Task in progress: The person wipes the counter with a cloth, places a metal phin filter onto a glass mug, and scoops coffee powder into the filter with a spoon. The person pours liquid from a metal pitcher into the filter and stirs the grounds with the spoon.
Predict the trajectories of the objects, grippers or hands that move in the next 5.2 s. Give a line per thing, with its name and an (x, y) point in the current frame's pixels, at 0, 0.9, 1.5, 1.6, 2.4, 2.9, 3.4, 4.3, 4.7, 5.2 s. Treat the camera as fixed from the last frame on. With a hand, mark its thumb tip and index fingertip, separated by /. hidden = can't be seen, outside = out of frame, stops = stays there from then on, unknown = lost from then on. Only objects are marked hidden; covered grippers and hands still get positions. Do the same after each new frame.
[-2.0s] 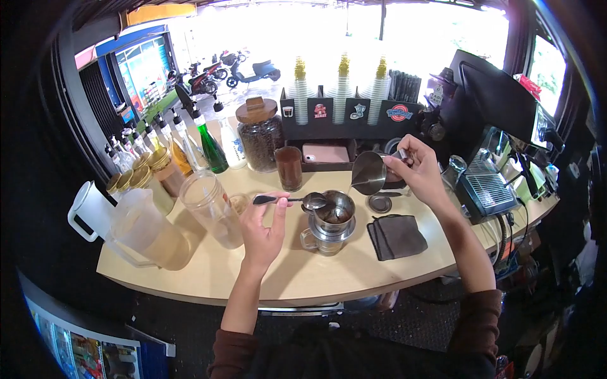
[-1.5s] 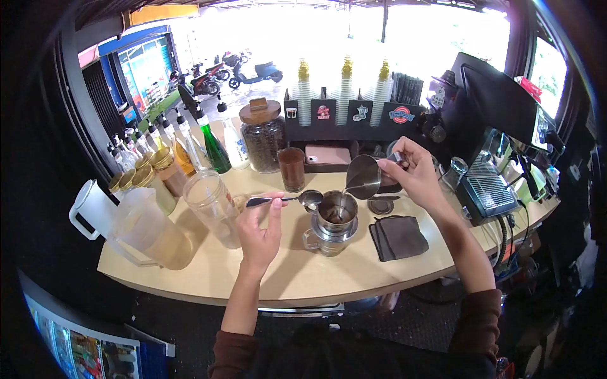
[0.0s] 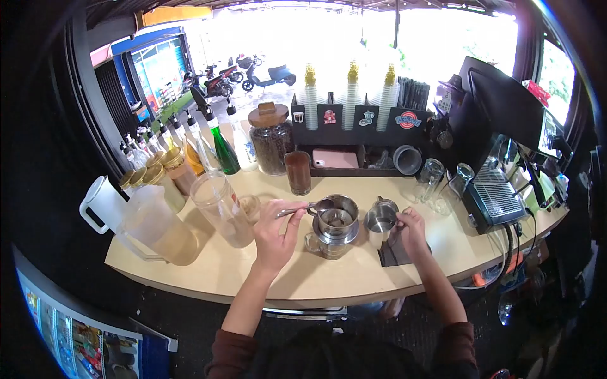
small steel pitcher: (380, 223) (373, 235) stops
long metal spoon: (307, 208) (352, 219) (351, 216) (350, 208) (348, 211) (350, 214) (350, 210) (374, 200) (407, 200) (413, 214)
metal phin filter: (336, 218) (337, 215) (335, 216) (335, 217) (334, 206) (332, 207) (333, 201) (331, 197) (332, 199) (336, 211)
left hand: (302, 210)/(303, 204) (344, 231)/(325, 194) (342, 237)/(326, 201) (343, 237)/(327, 201) (343, 227)/(318, 191) (340, 229)/(320, 189) (328, 223)/(326, 183) (331, 220)/(323, 177) (336, 218)/(322, 178) (343, 231)/(324, 192)
right hand: (398, 212)/(403, 217) (358, 226)/(355, 217) (355, 219)/(355, 210) (353, 211)/(352, 202) (349, 225)/(348, 217) (354, 222)/(352, 216) (358, 216)/(352, 211) (397, 196)/(392, 198) (432, 201)/(425, 201) (438, 213)/(431, 212)

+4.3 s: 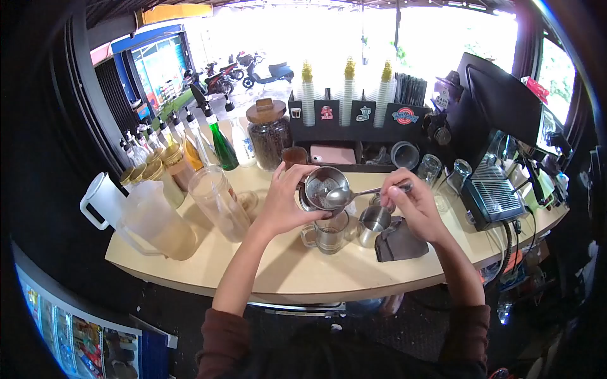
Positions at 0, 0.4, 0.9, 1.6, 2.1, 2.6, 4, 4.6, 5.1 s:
long metal spoon: (366, 192) (396, 191) (401, 202) (361, 239) (350, 246) (353, 251) (356, 256) stops
metal phin filter: (325, 190) (326, 192) (330, 205) stops
clear plastic jar with red label: (220, 203) (220, 203) (220, 203) (220, 203) (220, 203) (219, 203) hidden (257, 214) (254, 211)
left hand: (326, 214)/(318, 171) (330, 212)/(317, 172) (338, 225)/(319, 186) (340, 231)/(317, 184) (266, 241)/(244, 224) (243, 227)/(206, 212) unknown
right hand: (389, 189)/(384, 191) (425, 195)/(418, 195) (432, 207)/(425, 206) (379, 251)/(376, 245) (365, 267)/(357, 260) (364, 276)/(355, 270) (243, 229)/(240, 224) (246, 228)/(245, 225) (246, 220)/(246, 215)

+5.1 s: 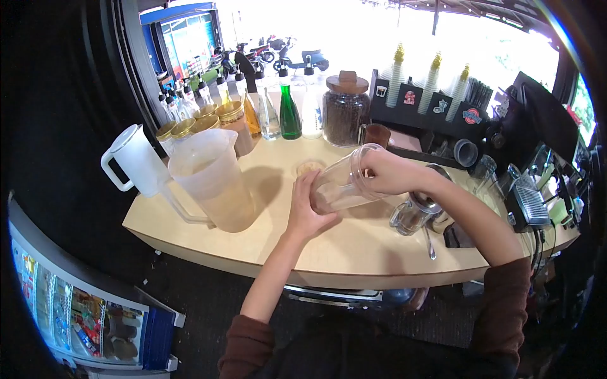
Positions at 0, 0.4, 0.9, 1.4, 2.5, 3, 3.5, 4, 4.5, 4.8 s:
clear plastic jar with red label: (348, 180) (340, 171) (322, 166) (321, 167) (319, 167) (321, 167) (322, 167) (321, 168) (332, 175) (334, 173)
white plastic spoon: (349, 184) (369, 162) (429, 163) (455, 175) (451, 173) (453, 175) (449, 189) (448, 187) (396, 143) (341, 163)
left hand: (336, 214)/(319, 170) (335, 208)/(311, 171) (344, 206)/(316, 173) (344, 204)/(315, 173) (342, 204)/(313, 173) (346, 204)/(318, 173) (346, 205)/(318, 170) (344, 205)/(313, 175) (349, 214)/(324, 182) (343, 212)/(316, 175)
right hand: (359, 185)/(354, 181) (392, 166)/(383, 160) (457, 168)/(449, 164) (478, 180)/(473, 172) (473, 179)/(468, 168) (473, 182)/(470, 171) (473, 196)/(470, 184) (471, 195)/(467, 181) (429, 143)/(420, 133) (374, 142)/(356, 135)

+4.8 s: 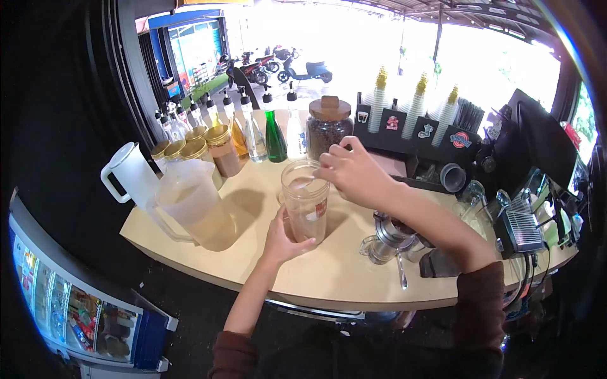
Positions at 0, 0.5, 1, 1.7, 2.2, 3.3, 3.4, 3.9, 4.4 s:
small steel pitcher: (420, 249) (420, 249) (425, 240) (445, 217) (444, 199) (439, 196) stops
white plastic spoon: (309, 196) (310, 213) stops
left hand: (314, 240)/(289, 204) (313, 245)/(289, 223) (401, 243)/(394, 198) (396, 246)/(389, 212) (396, 245)/(389, 214) unknown
right hand: (337, 179)/(318, 173) (429, 207)/(427, 195) (442, 239)/(441, 241) (464, 208)/(466, 211) (457, 188)/(467, 189) (446, 186)/(460, 184) stops

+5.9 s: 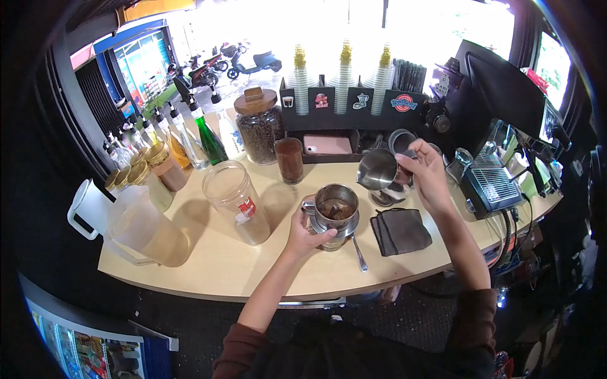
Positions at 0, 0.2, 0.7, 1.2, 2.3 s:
small steel pitcher: (378, 171) (385, 191) (387, 208) (388, 208) hidden
long metal spoon: (358, 252) (358, 252) (358, 252) (357, 250) (345, 204)
right hand: (396, 157)/(409, 156) (404, 180)/(412, 180) (407, 200)/(411, 201) (354, 252)/(362, 249) (358, 214)/(356, 205)

